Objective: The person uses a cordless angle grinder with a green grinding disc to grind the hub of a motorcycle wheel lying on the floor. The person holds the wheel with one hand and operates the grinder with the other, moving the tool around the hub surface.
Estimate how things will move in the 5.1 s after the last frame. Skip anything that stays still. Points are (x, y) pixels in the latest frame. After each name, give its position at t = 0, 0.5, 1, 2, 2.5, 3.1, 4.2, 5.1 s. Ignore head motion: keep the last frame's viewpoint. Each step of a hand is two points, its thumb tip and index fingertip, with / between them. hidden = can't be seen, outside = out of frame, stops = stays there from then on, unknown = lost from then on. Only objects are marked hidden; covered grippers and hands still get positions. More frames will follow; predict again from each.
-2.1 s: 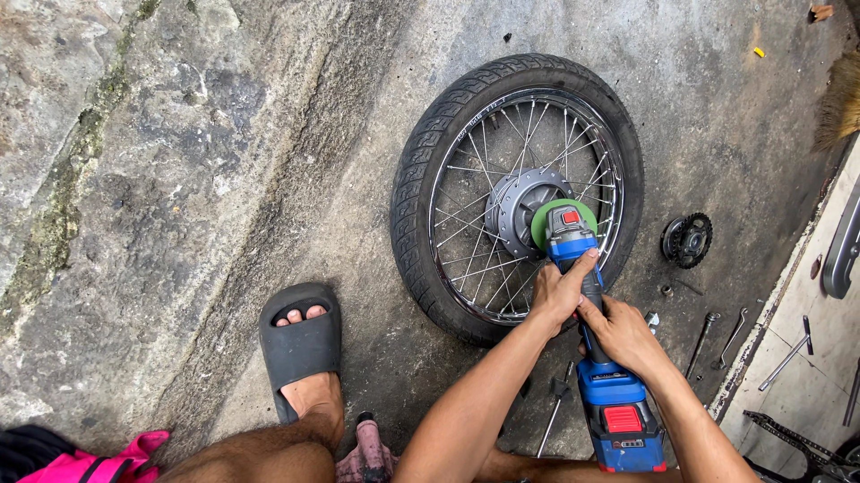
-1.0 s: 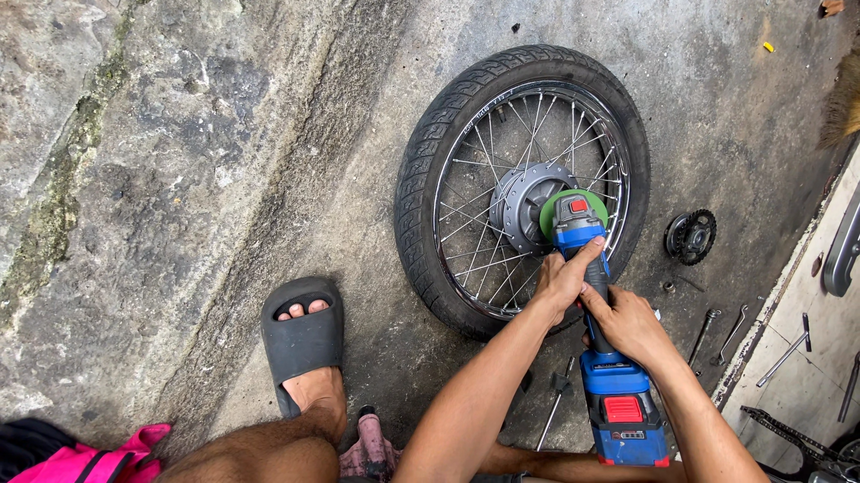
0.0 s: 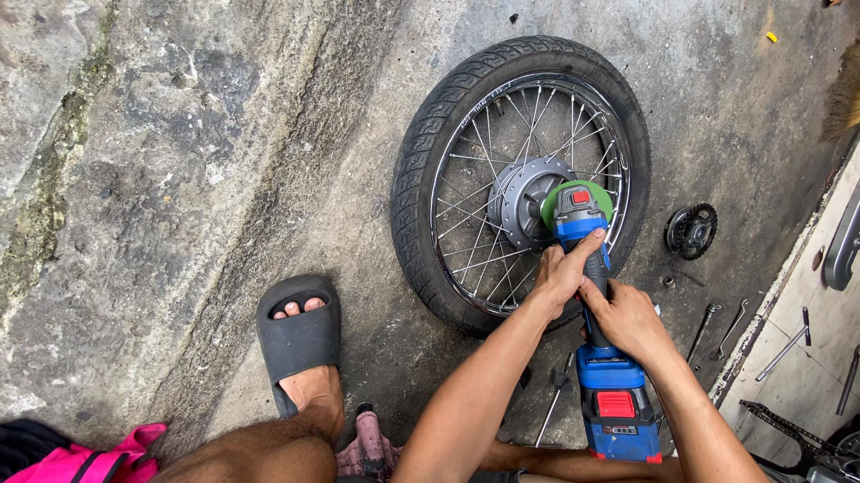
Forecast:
blue cordless angle grinder with green disc: (594, 272) (586, 274) (584, 275) (582, 277) (615, 291) (585, 306) (583, 300) (581, 296)
left hand: (594, 231)/(575, 260) (594, 231)/(577, 257) (594, 235)/(580, 257) (593, 235)/(579, 253) (641, 254)/(621, 255) (606, 283)/(588, 281) (601, 272)/(581, 270) (598, 269)/(580, 269)
right hand: (576, 278)/(592, 312) (573, 278)/(590, 307) (573, 281)/(590, 307) (571, 281)/(588, 307) (593, 314)/(615, 309) (574, 329)/(598, 321) (574, 322)/(598, 317) (571, 319)/(595, 314)

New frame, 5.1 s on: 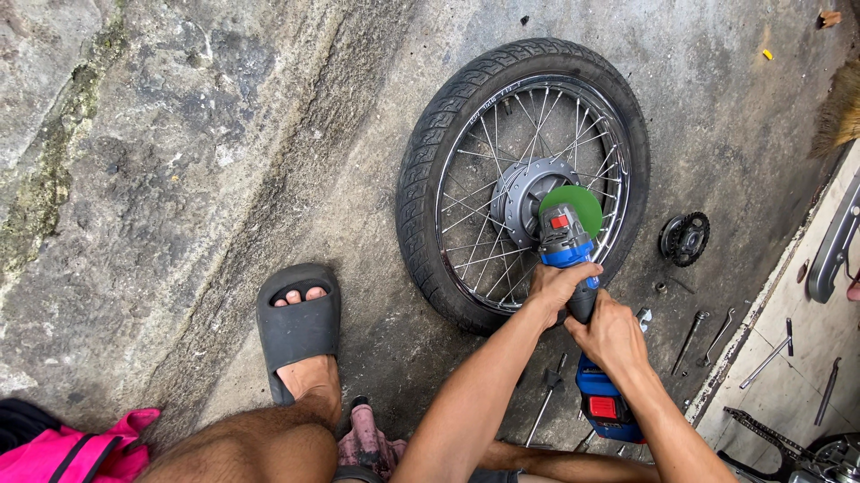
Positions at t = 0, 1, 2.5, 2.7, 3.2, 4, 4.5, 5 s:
blue cordless angle grinder with green disc: (580, 297) (649, 307) (582, 350) (571, 368) (560, 351) stops
spoked motorcycle wheel with black tire: (527, 192) (523, 195) (524, 244) stops
left hand: (599, 269)/(580, 269) (462, 203)/(454, 199) (579, 387)/(575, 341) (570, 346)/(557, 341) (562, 322)/(550, 321) (568, 318)/(556, 318) (575, 319)/(559, 314) (575, 315)/(559, 313)
right hand: (570, 318)/(593, 315) (632, 325)/(645, 328) (577, 376)/(600, 368) (564, 388)/(588, 378) (555, 376)/(580, 366) (555, 366)/(580, 357) stops

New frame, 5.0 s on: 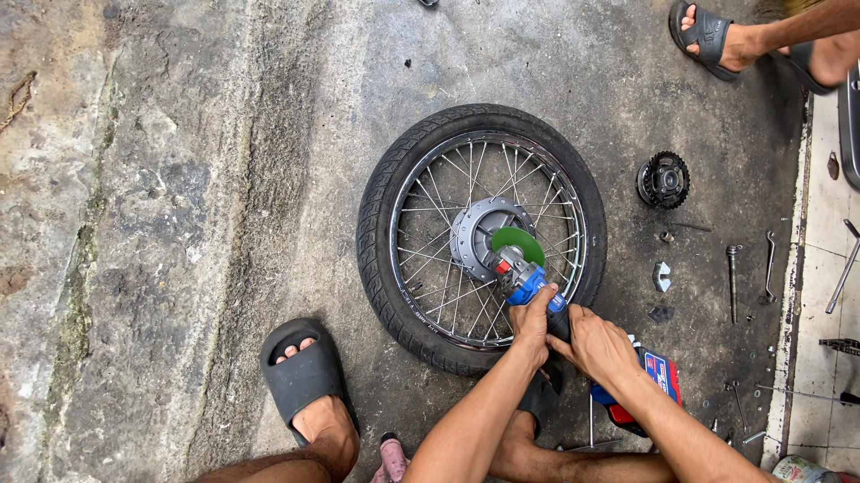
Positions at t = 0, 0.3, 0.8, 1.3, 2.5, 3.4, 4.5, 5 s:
blue cordless angle grinder with green disc: (558, 319) (556, 317) (553, 313) (552, 307) (572, 320) (569, 320) (575, 303) (573, 321)
left hand: (555, 285)/(546, 290) (555, 284)/(546, 287) (554, 280)/(546, 283) (558, 272)/(546, 276) (571, 289)/(559, 289) (565, 291)/(549, 291) (582, 266)/(565, 267) (568, 286)/(553, 299)
right hand: (550, 338)/(574, 326) (547, 335)/(572, 325) (544, 332)/(570, 322) (542, 326)/(568, 316) (567, 337)/(586, 321) (563, 338)/(586, 324) (561, 317)/(584, 307) (566, 345)/(582, 333)

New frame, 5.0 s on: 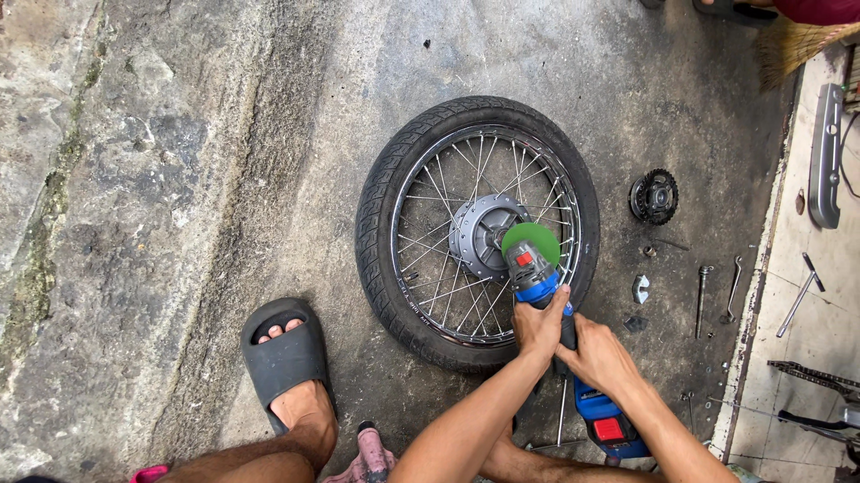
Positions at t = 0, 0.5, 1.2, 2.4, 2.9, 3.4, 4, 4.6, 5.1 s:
blue cordless angle grinder with green disc: (566, 326) (554, 324) (552, 315) (551, 310) (552, 306) (556, 309) (556, 314) (556, 313) (561, 305)
left hand: (568, 291)/(548, 303) (549, 285)/(536, 299) (553, 277)/(537, 307) (552, 272)/(534, 291) (556, 268)/(536, 287) (556, 269)/(537, 288) (555, 274)/(537, 292) (550, 275)/(533, 291) (560, 268)/(538, 286)
right hand: (557, 349)/(572, 338) (545, 343)/(565, 337) (539, 331)/(565, 331) (537, 325)/(562, 325) (540, 321)/(561, 319) (548, 324)/(565, 320) (543, 328)/(566, 320) (544, 330)/(566, 324) (550, 324)/(568, 317)

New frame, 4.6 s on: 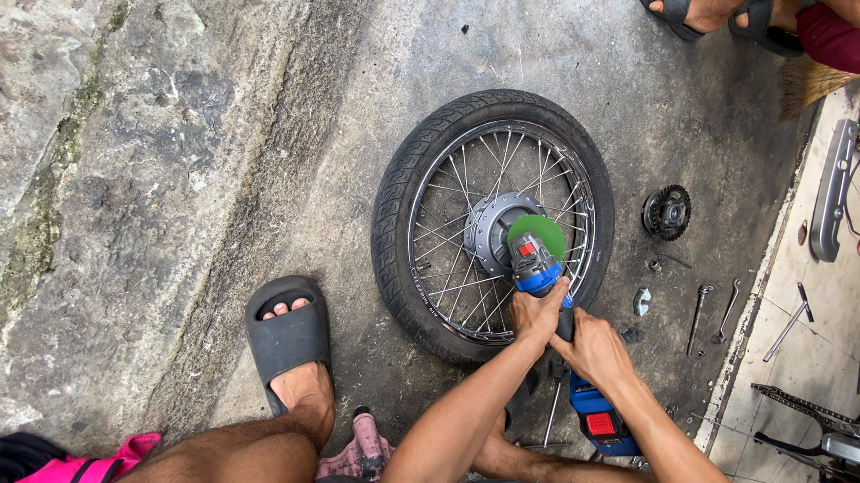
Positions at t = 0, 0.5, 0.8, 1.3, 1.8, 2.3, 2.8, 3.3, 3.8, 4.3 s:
blue cordless angle grinder with green disc: (566, 319) (572, 312) (577, 307) (598, 308) (716, 366) (736, 396) (544, 326) (545, 331) (548, 322) (554, 322)
spoked motorcycle wheel with black tire: (496, 228) (496, 228) (496, 228) (496, 228) (476, 239) (474, 221) stops
left hand: (566, 281)/(544, 295) (578, 275)/(551, 290) (588, 279)/(560, 283) (470, 210)/(466, 188) (423, 233)/(411, 227) (447, 281)/(435, 282) (555, 321)/(541, 305) (556, 293)/(529, 298) (552, 291)/(536, 282) (556, 292)/(538, 284)
right hand: (552, 335)/(573, 331) (559, 329)/(576, 325) (562, 323)/(576, 324) (584, 330)/(588, 328) (670, 381)/(670, 391) (685, 392)/(682, 413) (539, 348)/(556, 337) (534, 346)/(557, 336) (540, 337)/(562, 325) (546, 337)/(565, 319)

